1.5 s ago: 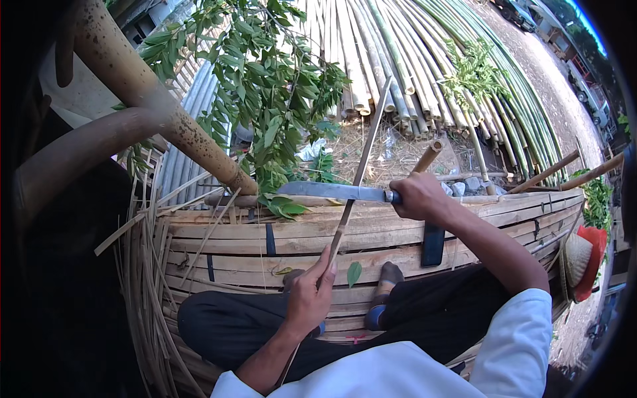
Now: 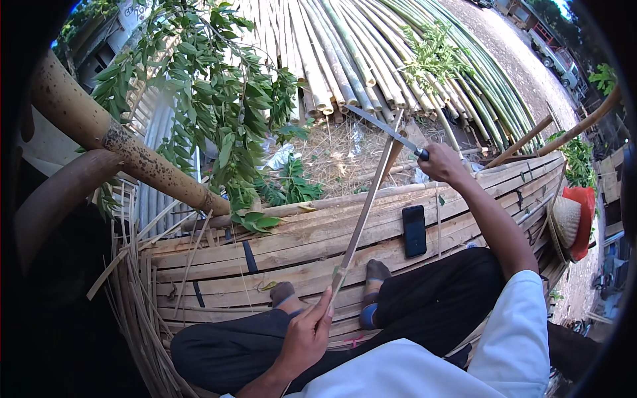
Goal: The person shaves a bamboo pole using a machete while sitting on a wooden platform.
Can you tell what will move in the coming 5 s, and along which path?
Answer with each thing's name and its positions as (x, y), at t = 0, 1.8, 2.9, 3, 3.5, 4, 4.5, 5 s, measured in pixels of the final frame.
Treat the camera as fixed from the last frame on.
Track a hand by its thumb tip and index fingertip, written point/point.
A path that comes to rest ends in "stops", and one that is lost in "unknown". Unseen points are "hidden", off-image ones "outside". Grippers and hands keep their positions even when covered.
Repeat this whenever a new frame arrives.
machete: (390, 131) (420, 130) (324, 168) (328, 169) (343, 155) (339, 165) (390, 121) (394, 119)
long bamboo strip: (356, 236) (348, 216) (324, 229) (327, 226) (328, 224) (332, 222) (355, 230) (358, 227)
left hand: (333, 311)/(329, 286) (326, 293)/(316, 276) (313, 286)/(308, 279) (316, 287)/(310, 280) (316, 291)/(312, 283) (316, 299)/(312, 290) (324, 305)/(318, 292) (328, 310)/(324, 298)
right hand: (423, 157)/(429, 162) (422, 140)/(426, 142) (373, 186)/(378, 186) (381, 185)/(386, 184) (391, 174)/(396, 174) (392, 173)/(397, 171) (422, 143)/(427, 146) (434, 139)/(436, 139)

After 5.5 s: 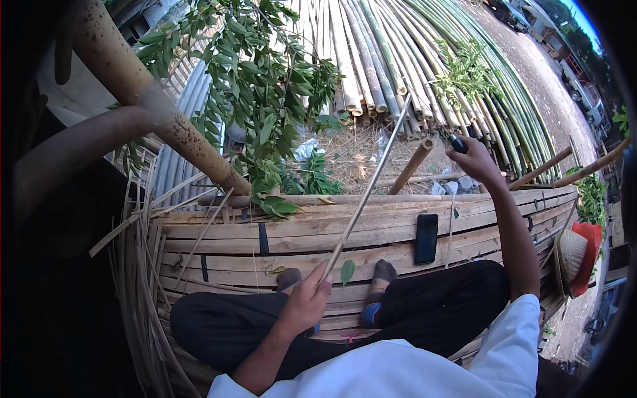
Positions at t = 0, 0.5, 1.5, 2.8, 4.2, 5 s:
machete: (455, 141) (325, 233) (354, 177) (367, 172) (354, 189) (369, 180)
long bamboo strip: (351, 223) (351, 215) (344, 216) (362, 207) stops
left hand: (332, 275)/(329, 262) (331, 276)/(326, 252) (328, 278)/(322, 255) (333, 286)/(330, 263) stops
right hand: (449, 151)/(456, 153) (379, 243)/(384, 230) (402, 193)/(399, 188) (410, 187)/(412, 184) (408, 189)/(411, 186) (416, 185)/(418, 183)

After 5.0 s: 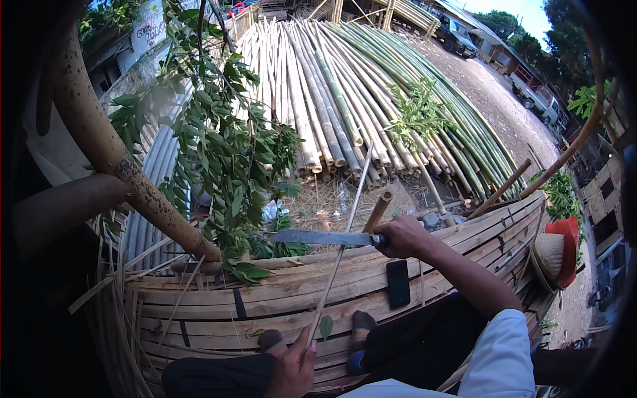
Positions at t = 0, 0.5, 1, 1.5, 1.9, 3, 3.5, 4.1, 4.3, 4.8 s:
machete: (336, 238) (365, 187) (386, 167) (359, 192) (360, 191) (375, 187) (335, 222) (277, 238) (284, 230) (381, 160)
long bamboo strip: (336, 265) (336, 262) (346, 270) (339, 262) (340, 264) (354, 260) (341, 260) (336, 264) (328, 259) (360, 246)
left hand: (314, 344)/(307, 325) (314, 349)/(310, 326) (322, 351)/(314, 327) (320, 349)/(313, 327) (321, 348)/(314, 326) (318, 354)/(315, 335) (317, 341)/(311, 321) (322, 316)/(310, 281) (325, 308)/(307, 270) (331, 332)/(330, 324)
right hand: (382, 236)/(384, 233) (395, 218)/(398, 216) (403, 202)/(408, 202) (390, 219)/(394, 216) (391, 218)/(397, 216) (409, 203)/(413, 203) (380, 234)/(382, 230) (354, 271)/(341, 235) (353, 264)/(334, 230) (378, 195)/(375, 175)

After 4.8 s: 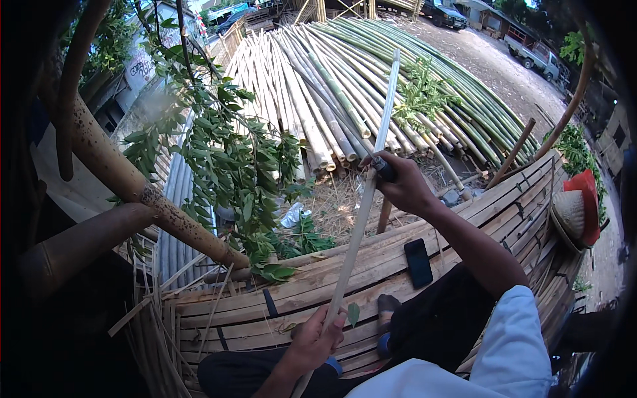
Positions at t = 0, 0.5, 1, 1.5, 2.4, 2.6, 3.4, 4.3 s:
machete: (366, 149) (286, 291) (300, 283) (318, 200) (307, 244) (323, 204) (316, 218) (332, 186)
long bamboo strip: (358, 231) (321, 227) (325, 221) (317, 236) (321, 234) (324, 239) (334, 236) (338, 235)
left hand: (342, 314)/(343, 308) (315, 305)/(323, 308) (318, 308)/(317, 312) (320, 309)/(319, 310) (322, 308)/(325, 314) (324, 310)/(325, 317) (331, 311)/(329, 317) (332, 313)/(332, 320)
right hand: (370, 182)/(364, 164) (350, 271)/(343, 256) (361, 255)/(365, 248) (364, 230)/(366, 223) (361, 244)/(363, 239) (368, 222)/(372, 220) (368, 223)/(369, 218) (370, 208)/(375, 207)

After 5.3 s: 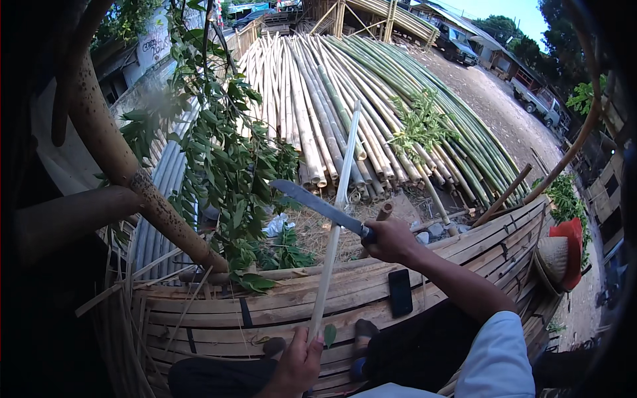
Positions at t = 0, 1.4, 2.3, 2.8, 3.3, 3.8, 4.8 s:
machete: (328, 211) (377, 185) (423, 197) (373, 190) (374, 199) (432, 200) (328, 255)
long bamboo strip: (329, 257) (364, 250) (366, 258) (360, 253) (361, 259) (372, 255) (338, 259)
left hand: (322, 335)/(317, 339) (328, 355)/(325, 342) (328, 356)/(326, 340) (328, 354)/(325, 341) (327, 356)/(322, 353) (330, 360)/(327, 352) (315, 340)/(320, 353)
right hand: (367, 239)/(372, 236) (399, 217)/(405, 218) (416, 201)/(419, 206) (398, 221)/(401, 219) (401, 221)/(405, 219) (425, 205)/(434, 211) (377, 261)/(377, 254)

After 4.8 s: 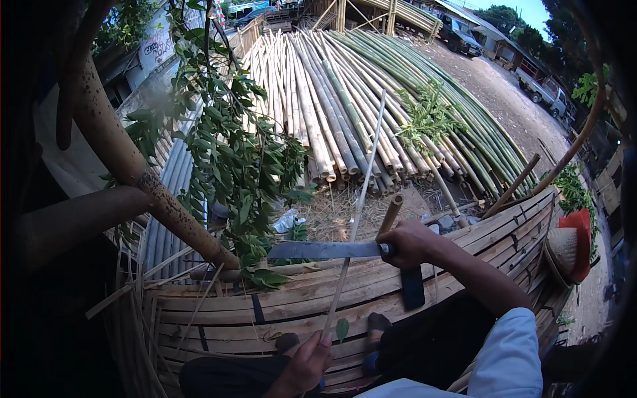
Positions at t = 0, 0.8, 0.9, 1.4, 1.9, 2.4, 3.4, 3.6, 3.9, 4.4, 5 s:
machete: (338, 250) (302, 309) (304, 296) (313, 280) (325, 258) (342, 223) (352, 203) (353, 216) (409, 180) (426, 183) (373, 181)
long bamboo strip: (348, 253) (333, 263) (333, 261) (331, 262) (333, 269) (334, 267) (347, 266) (346, 269) (347, 285) (320, 273) (331, 273)
left hand: (326, 334)/(331, 348) (319, 324)/(327, 343) (321, 326)/(325, 344) (319, 333)/(323, 346) (321, 333)/(325, 346) (322, 331)/(326, 346) (331, 333)/(329, 349) (318, 341)/(319, 359) (297, 386)/outside (271, 385)/(279, 397) (280, 391)/outside
right hand: (387, 254)/(386, 247) (366, 295)/(369, 288) (369, 288)/(372, 281) (376, 271)/(377, 264) (381, 257)/(384, 252) (390, 239)/(394, 235) (392, 221)/(400, 221) (395, 226)/(403, 222) (436, 204)/(440, 203) (422, 192)/(428, 196) (401, 205)/(404, 200)

